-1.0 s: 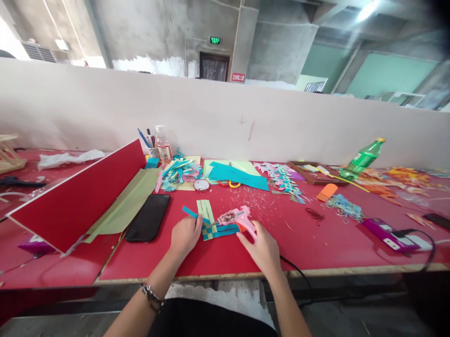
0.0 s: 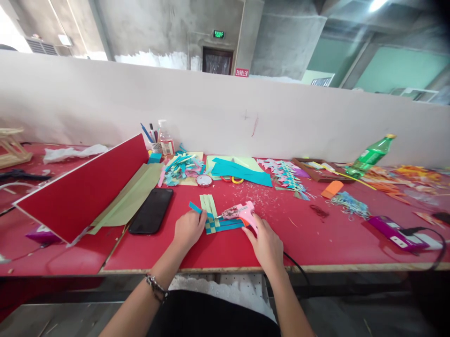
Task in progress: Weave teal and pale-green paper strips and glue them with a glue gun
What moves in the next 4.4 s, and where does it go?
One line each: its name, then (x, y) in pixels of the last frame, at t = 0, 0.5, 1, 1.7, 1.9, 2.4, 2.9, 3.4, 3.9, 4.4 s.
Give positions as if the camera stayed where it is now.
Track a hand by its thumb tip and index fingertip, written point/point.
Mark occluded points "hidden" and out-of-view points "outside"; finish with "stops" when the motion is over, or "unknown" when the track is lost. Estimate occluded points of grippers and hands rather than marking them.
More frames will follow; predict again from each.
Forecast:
pink glue gun: (245, 213) (245, 212) (251, 211) (261, 209) (266, 209) (271, 208) (283, 209) (294, 214) stops
left hand: (203, 212)/(199, 223) (204, 211)/(199, 222) (204, 211)/(200, 222) (204, 212)/(201, 221) (204, 211)/(201, 221) (204, 212)/(201, 222) (206, 212)/(203, 223) (207, 221)/(207, 221) stops
right hand: (247, 227)/(253, 214) (250, 227)/(253, 214) (257, 225)/(259, 214) (270, 223)/(271, 212) (273, 223)/(275, 212) (279, 221)/(281, 211) (288, 222)/(292, 213) (268, 218)/(263, 209) (223, 228)/(220, 219) (236, 222)/(233, 212)

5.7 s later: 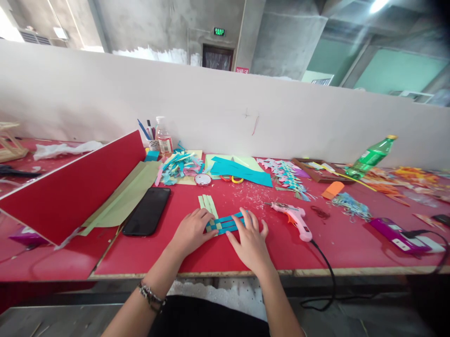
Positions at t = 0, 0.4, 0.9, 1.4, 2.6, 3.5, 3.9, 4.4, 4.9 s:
woven teal and pale-green paper strips: (217, 222) (217, 222) (217, 222) (217, 222) (218, 222) (216, 227) (216, 232) (217, 232) (214, 229)
left hand: (216, 230)/(214, 222) (216, 233)/(217, 216) (216, 232)/(217, 216) (217, 231)/(216, 218) (217, 231)/(217, 223) (215, 230)/(217, 219) (238, 225)/(238, 208) (238, 222)/(240, 204) (238, 216)/(239, 211)
right hand: (231, 231)/(232, 218) (232, 230)/(235, 220) (232, 231)/(238, 219) (234, 231)/(238, 220) (229, 234)/(226, 220) (250, 232)/(251, 220) (251, 233)/(250, 222) (252, 233)/(250, 222) (255, 217)/(252, 211)

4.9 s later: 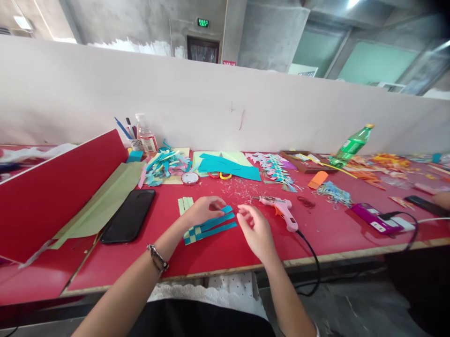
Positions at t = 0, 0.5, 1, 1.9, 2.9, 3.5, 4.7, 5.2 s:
woven teal and pale-green paper strips: (200, 229) (199, 227) (197, 223) (197, 225) (196, 223) (194, 222) (201, 215) (201, 218)
left hand: (225, 214)/(226, 208) (219, 214)/(221, 208) (216, 211)/(214, 209) (217, 211)/(214, 211) (215, 209)/(213, 210) (215, 206)/(210, 211) (213, 201)/(209, 206) (214, 203)/(209, 209)
right hand: (240, 214)/(238, 208) (226, 208)/(223, 207) (217, 199)/(217, 203) (215, 202)/(219, 206) (216, 202)/(221, 205) (215, 201)/(218, 203) (220, 187)/(222, 192) (217, 191)/(218, 196)

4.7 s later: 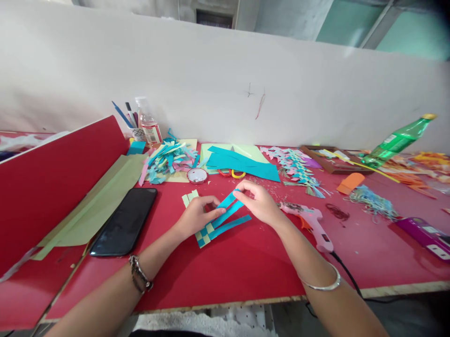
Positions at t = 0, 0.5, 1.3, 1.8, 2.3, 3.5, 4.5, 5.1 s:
left hand: (225, 209)/(220, 213) (227, 211)/(220, 217) (226, 212)/(220, 217) (225, 211)/(220, 218) (226, 213)/(221, 217) (224, 207)/(218, 219) (223, 207)/(216, 216) (211, 193)/(215, 194)
right hand: (236, 192)/(237, 198) (231, 197)/(233, 203) (231, 195)/(234, 201) (228, 201)/(224, 197) (227, 202)/(229, 207) (229, 194)/(235, 203) (227, 194)/(240, 208) (228, 197)/(230, 204)

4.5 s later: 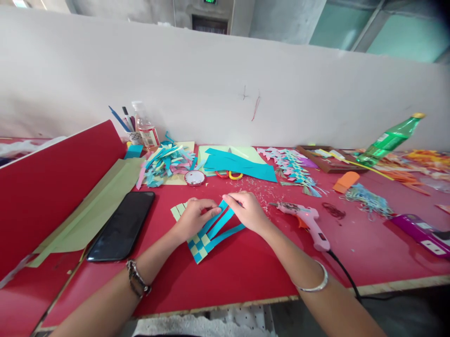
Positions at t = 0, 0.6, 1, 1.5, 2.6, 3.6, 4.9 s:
woven teal and pale-green paper strips: (205, 236) (204, 234) (204, 234) (207, 232) (218, 206) hidden (217, 229)
left hand: (221, 209)/(214, 218) (208, 195)/(213, 196) (204, 194)/(207, 191) (193, 187)/(194, 182) (214, 203)/(212, 208) unknown
right hand: (224, 196)/(237, 209) (225, 199)/(227, 205) (214, 223)/(213, 211) (218, 227)/(215, 225) (237, 212)/(233, 211) (284, 245)/(283, 259) (307, 236)/(318, 227)

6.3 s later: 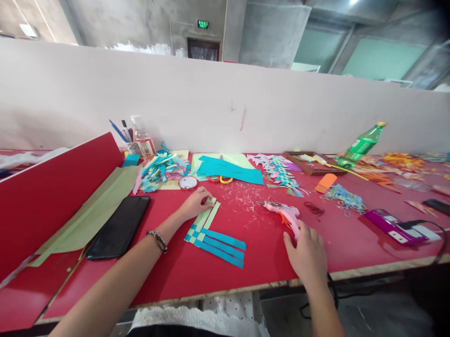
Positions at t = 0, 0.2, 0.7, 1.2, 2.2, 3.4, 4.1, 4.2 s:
pink glue gun: (289, 215) (290, 215) (289, 215) (251, 177) (218, 202) stops
left hand: (215, 204)/(213, 202) (213, 201)/(210, 202) (180, 251)/(183, 254) (177, 259)/(180, 263) (177, 255)/(177, 265) (175, 256)/(192, 246) (173, 257)/(191, 243) (172, 257)/(190, 243)
right hand: (288, 232)/(297, 223) (289, 232)/(297, 223) (288, 226)/(295, 222) (254, 192)/(255, 186) (228, 216)/(226, 197) (229, 210)/(226, 196) stops

